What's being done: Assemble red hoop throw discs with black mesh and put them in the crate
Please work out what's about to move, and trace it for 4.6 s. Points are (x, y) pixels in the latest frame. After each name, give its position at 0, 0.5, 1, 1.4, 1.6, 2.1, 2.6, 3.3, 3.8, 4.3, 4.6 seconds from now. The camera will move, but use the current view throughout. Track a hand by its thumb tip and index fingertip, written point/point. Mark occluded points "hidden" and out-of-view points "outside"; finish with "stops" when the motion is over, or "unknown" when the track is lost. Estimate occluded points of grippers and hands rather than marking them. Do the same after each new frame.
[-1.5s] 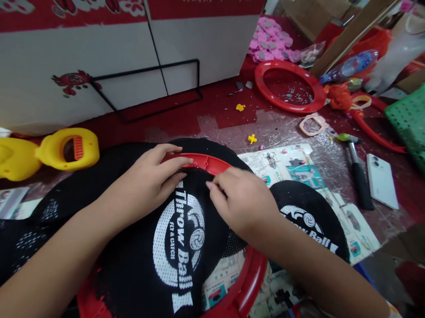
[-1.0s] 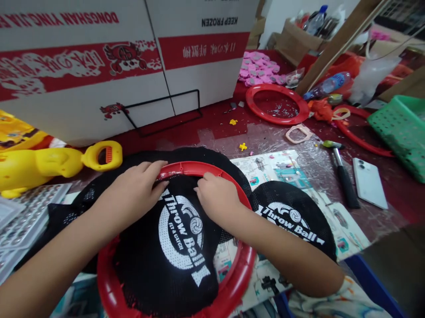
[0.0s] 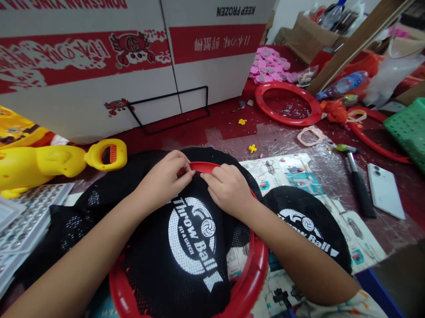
red hoop half with pegs: (189, 252) (188, 251) (186, 248) (185, 246) (185, 245) (184, 245) (186, 248) (187, 262) (190, 253) (193, 248) (193, 249)
black Throw Ball mesh: (185, 238) (186, 238) (184, 237) (183, 237) (183, 236) (183, 235) (183, 237) (189, 252) (192, 245) (194, 240) (195, 241)
left hand: (193, 170)/(188, 175) (195, 168)/(187, 174) (194, 171)/(198, 168) (198, 182)/(206, 172) (198, 183)/(206, 171) (196, 182)/(202, 172) (196, 178)/(202, 171) (186, 185)/(184, 175) (202, 182)/(197, 179) (194, 171)/(192, 173) (195, 169)/(192, 172)
right hand: (208, 179)/(204, 179) (210, 179)/(206, 177) (217, 175)/(215, 173) (219, 170)/(214, 166) (218, 169)/(213, 166) (218, 167)/(211, 165) (222, 170)/(218, 168) (212, 201)/(211, 203) (213, 200)/(205, 196) (214, 184)/(209, 182) (213, 183)/(209, 180)

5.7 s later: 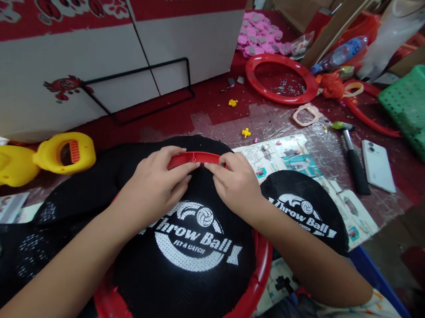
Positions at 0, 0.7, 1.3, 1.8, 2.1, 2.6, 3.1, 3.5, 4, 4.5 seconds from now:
red hoop half with pegs: (184, 246) (184, 246) (183, 246) (183, 244) (183, 245) (183, 244) (185, 244) (179, 259) (188, 246) (188, 238)
black Throw Ball mesh: (189, 238) (188, 238) (187, 238) (187, 237) (187, 237) (187, 236) (188, 237) (182, 249) (187, 239) (187, 234)
left hand: (187, 174)/(197, 164) (185, 174)/(195, 162) (185, 176)/(194, 161) (185, 175)/(194, 163) (185, 177)/(194, 163) (185, 177)/(194, 164) (182, 170)/(188, 161) (166, 178)/(168, 162) (207, 168)/(202, 171) (204, 159)/(198, 163)
right hand: (215, 167)/(205, 166) (214, 166)/(203, 164) (213, 167)/(204, 167) (217, 163)/(213, 148) (218, 161)/(214, 148) (215, 161)/(211, 150) (221, 189)/(231, 200) (218, 189)/(216, 190) (219, 177)/(214, 182) (219, 170)/(210, 170)

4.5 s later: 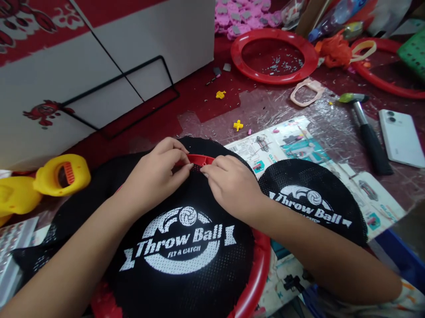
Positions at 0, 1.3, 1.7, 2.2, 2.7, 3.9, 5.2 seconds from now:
red hoop half with pegs: (181, 247) (180, 250) (179, 249) (179, 250) (180, 257) (181, 252) (181, 251)
left hand: (190, 163)/(186, 167) (192, 168)/(195, 165) (195, 180)/(208, 170) (196, 180)/(205, 168) (180, 176)/(178, 155) (191, 181)/(197, 172) (189, 162)/(184, 166)
right hand: (208, 171)/(202, 172) (214, 169)/(211, 156) (214, 166)/(211, 153) (218, 166)/(211, 160) (218, 190)/(221, 197) (207, 181)/(213, 188) (211, 171)/(216, 177)

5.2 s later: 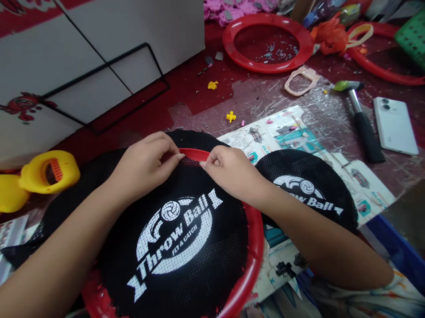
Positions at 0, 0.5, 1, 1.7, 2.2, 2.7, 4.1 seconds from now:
red hoop half with pegs: (174, 241) (173, 242) (172, 242) (174, 254) (176, 263) (176, 256) (175, 254)
black Throw Ball mesh: (174, 236) (174, 235) (174, 234) (175, 243) (178, 252) (177, 249) (177, 246)
left hand: (180, 154)/(176, 158) (180, 156)/(177, 160) (181, 156)/(178, 159) (177, 166)/(174, 160) (185, 171)/(187, 175) (180, 169)/(180, 173) (189, 160)/(179, 167)
right hand: (204, 162)/(209, 168) (203, 160)/(209, 168) (203, 158)/(209, 167) (218, 187)/(227, 189) (205, 174)/(211, 177) (207, 166)/(209, 169) (210, 164)/(211, 169)

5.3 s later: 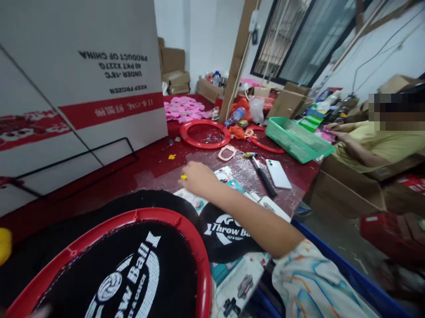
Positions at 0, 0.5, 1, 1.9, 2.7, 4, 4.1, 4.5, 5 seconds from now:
black Throw Ball mesh: hidden hidden hidden (38, 298) outside hidden hidden hidden hidden
smooth red hoop half: (205, 133) (207, 134) (203, 80) (77, 283) (74, 246) (10, 274) (5, 275) outside outside
right hand: (180, 180)/(185, 175) (200, 146)/(203, 141) (262, 63)/(244, 71) outside outside outside outside outside outside

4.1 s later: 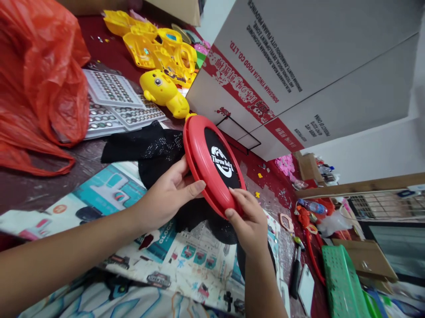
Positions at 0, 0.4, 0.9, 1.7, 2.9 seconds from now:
red hoop half with pegs: (211, 169) (212, 168) (211, 167) (209, 169) (204, 164)
left hand: (209, 179)/(210, 155) (210, 179)/(209, 152) (210, 179)/(208, 147) (209, 179)/(207, 148) (211, 184)/(207, 144)
right hand: (225, 207)/(226, 186) (229, 209)/(235, 190) (225, 208)/(230, 190) (224, 206)/(228, 189) (225, 212)/(231, 197)

